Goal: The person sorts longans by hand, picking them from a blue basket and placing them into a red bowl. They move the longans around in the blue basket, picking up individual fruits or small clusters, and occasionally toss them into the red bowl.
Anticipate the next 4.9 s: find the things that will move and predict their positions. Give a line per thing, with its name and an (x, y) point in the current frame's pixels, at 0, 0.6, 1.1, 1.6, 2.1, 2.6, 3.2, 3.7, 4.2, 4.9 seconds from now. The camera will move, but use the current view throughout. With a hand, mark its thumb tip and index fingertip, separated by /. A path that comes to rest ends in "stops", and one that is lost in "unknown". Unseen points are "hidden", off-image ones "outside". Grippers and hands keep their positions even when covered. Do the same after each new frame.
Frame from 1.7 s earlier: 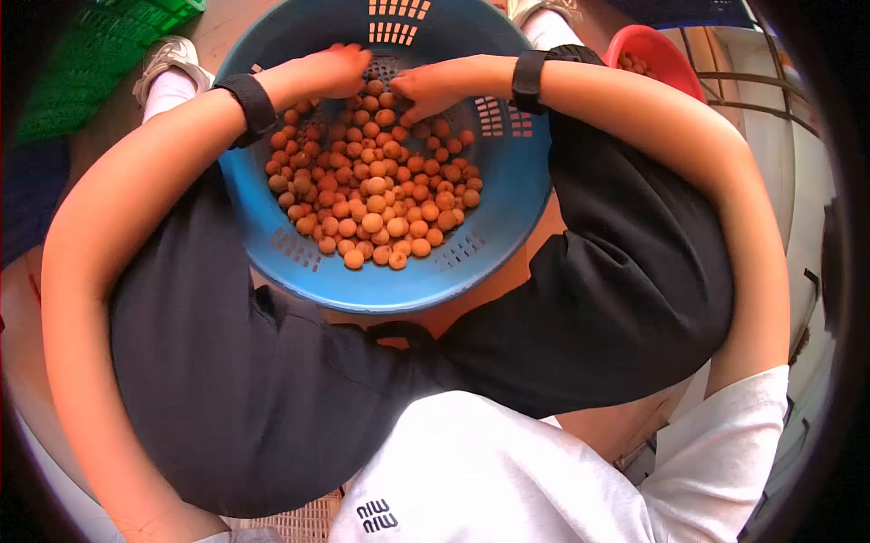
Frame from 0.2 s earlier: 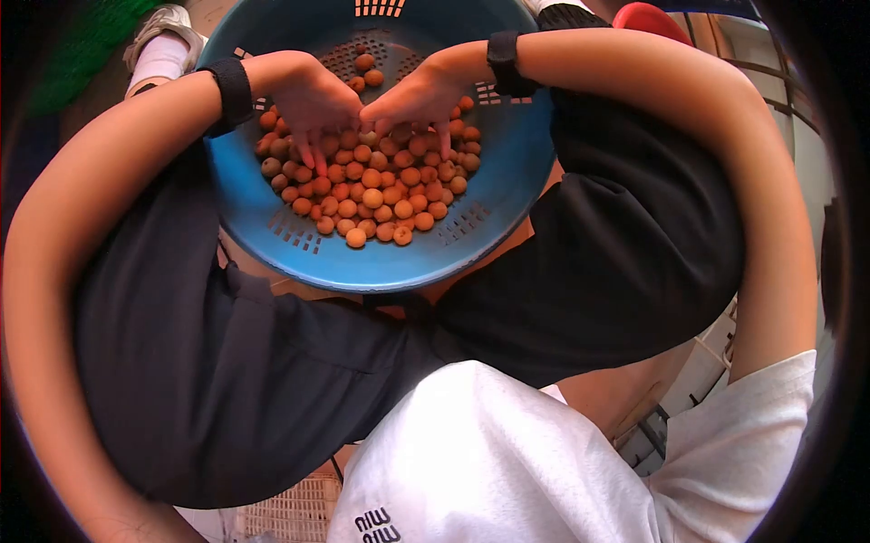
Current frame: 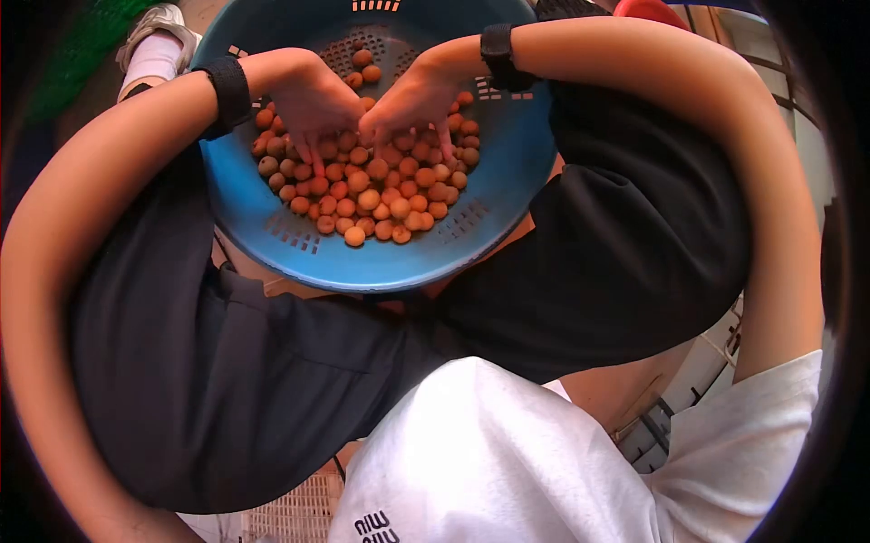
handful of longans: hidden (458, 188) (410, 110) outside hidden hidden hidden hidden hidden hidden
left hand: (357, 138)/(356, 150) (341, 129)/(348, 142) (357, 151)/(348, 156) (316, 152)/(342, 152) (347, 134)/(342, 138) (333, 123)/(321, 129) (324, 130)/(328, 128) (293, 85)/(296, 79) (297, 112)/(302, 113) (301, 97)/(299, 98)
right hand: (371, 145)/(382, 152) (412, 206)/(449, 219) (366, 130)/(400, 134) outside (704, 73)/(699, 83) (635, 90)/(647, 91) (641, 54)/(652, 37) (442, 14)/(432, 12) (307, 174)/(328, 160) (351, 205)/(370, 204)

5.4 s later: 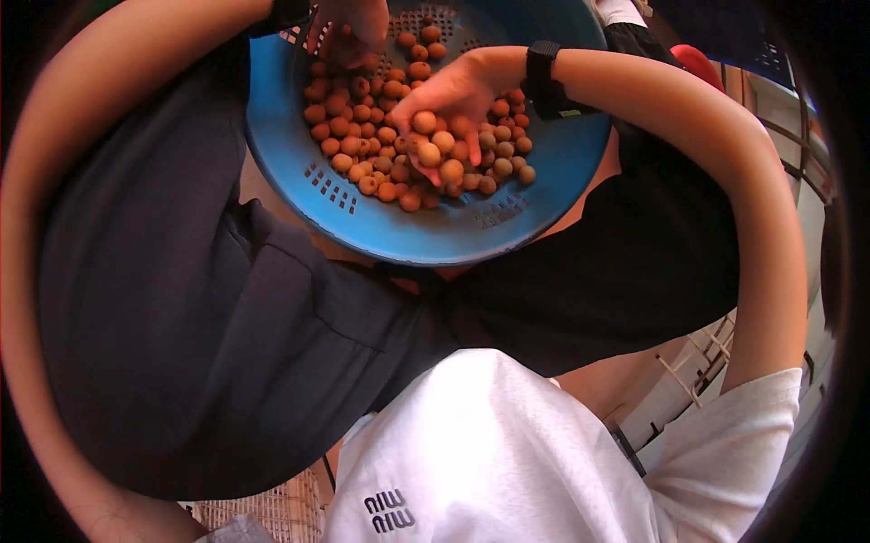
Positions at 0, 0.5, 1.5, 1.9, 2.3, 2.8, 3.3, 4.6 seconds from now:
handful of longans: (439, 145) (463, 69) (675, 25) (716, 103) hidden hidden hidden hidden
left hand: (366, 47)/(344, 58) (347, 54)/(348, 58) (356, 47)/(345, 57) (364, 48)/(349, 57) (412, 37)/(397, 37) (380, 50)/(384, 49) (357, 76)/(365, 78) (351, 70)/(360, 76)
right hand: (403, 144)/(417, 167) (425, 44)/(429, 86) (679, 2)/(666, 13) (725, 87)/(712, 90) (696, 34)/(691, 38) outside (396, 68)/(396, 64) (450, 170)/(469, 189)

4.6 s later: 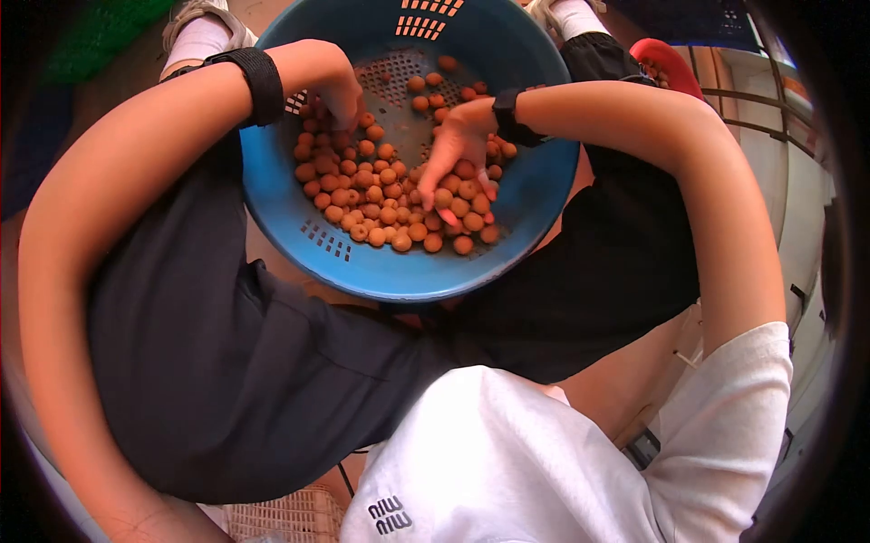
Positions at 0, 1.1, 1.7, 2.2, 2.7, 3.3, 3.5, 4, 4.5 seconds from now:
handful of longans: hidden hidden hidden hidden hidden hidden (445, 196) (432, 212) (481, 47)
left hand: (330, 127)/(341, 130) (345, 103)/(347, 108) (350, 85)/(345, 81) (343, 103)/(325, 108) (338, 99)/(326, 102) (347, 81)/(334, 93) (351, 88)/(328, 94) (360, 88)/(345, 88) (357, 89)/(334, 99)
right hand: (427, 211)/(448, 225) (708, 125)/(704, 127) (448, 95)/(455, 82) (449, 111)/(462, 112) (419, 148)/(424, 139) (427, 168)/(414, 161) (412, 183)/(414, 187) (395, 216)/(415, 244) (438, 28)/(449, 77)

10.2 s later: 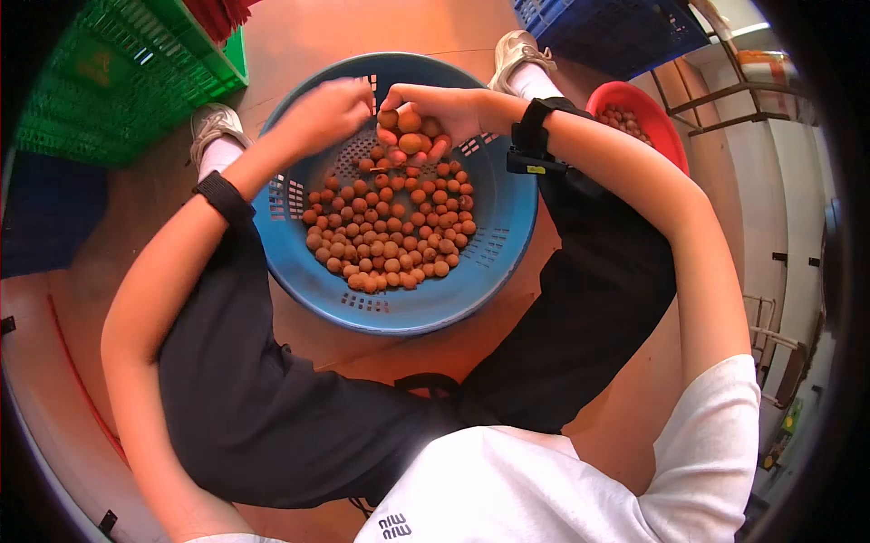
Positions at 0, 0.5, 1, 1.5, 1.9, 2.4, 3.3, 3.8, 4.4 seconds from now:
handful of longans: (411, 134) (419, 117) (442, 96) (436, 103) (473, 63) hidden hidden hidden hidden
left hand: (362, 106)/(361, 103) (420, 139)/(413, 171) (317, 31)/(330, 45) (313, 42)/(318, 50) (312, 41)/(290, 37) (354, 107)/(360, 100) (349, 213)/(346, 222) (353, 222)/(352, 223) (347, 230)/(343, 231)
right hand: (384, 109)/(394, 142) (393, 95)/(398, 123) (414, 77)/(421, 104) (412, 84)/(424, 111) (457, 39)/(459, 68) (648, 127)/(656, 139) (372, 251)/(369, 237) (361, 255)/(368, 250) (384, 259)/(394, 269)

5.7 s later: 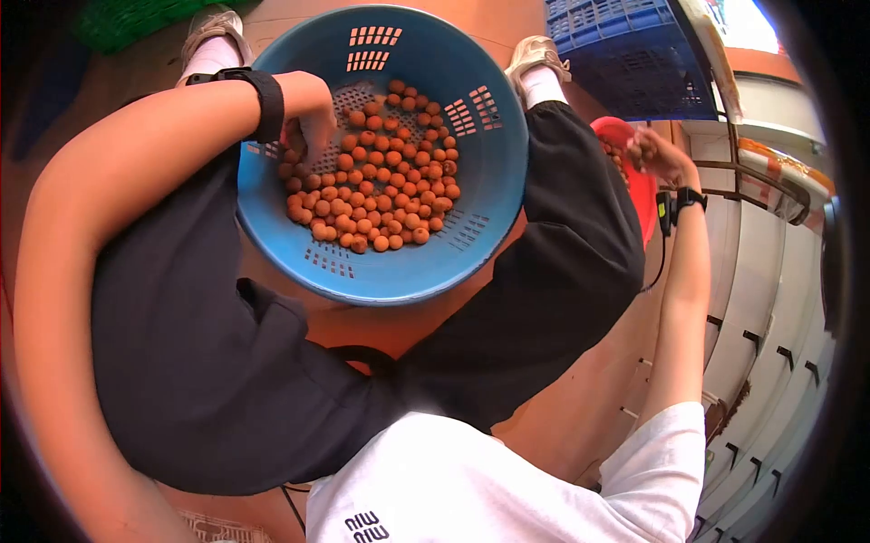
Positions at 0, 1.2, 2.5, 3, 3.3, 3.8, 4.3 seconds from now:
handful of longans: hidden hidden hidden (377, 212) (359, 193) (439, 13) (680, 134)
left hand: (306, 170)/(294, 158) (370, 132)/(374, 127) (363, 187)/(345, 202) (321, 174)/(322, 181) (321, 149)/(324, 147) (350, 117)/(343, 127) (341, 118)/(334, 123)
right hand: (640, 124)/(637, 140) (405, 118)/(405, 115) (363, 180)/(362, 189) (353, 195)/(354, 212) (335, 167)/(331, 197) outside (692, 127)/(670, 109)

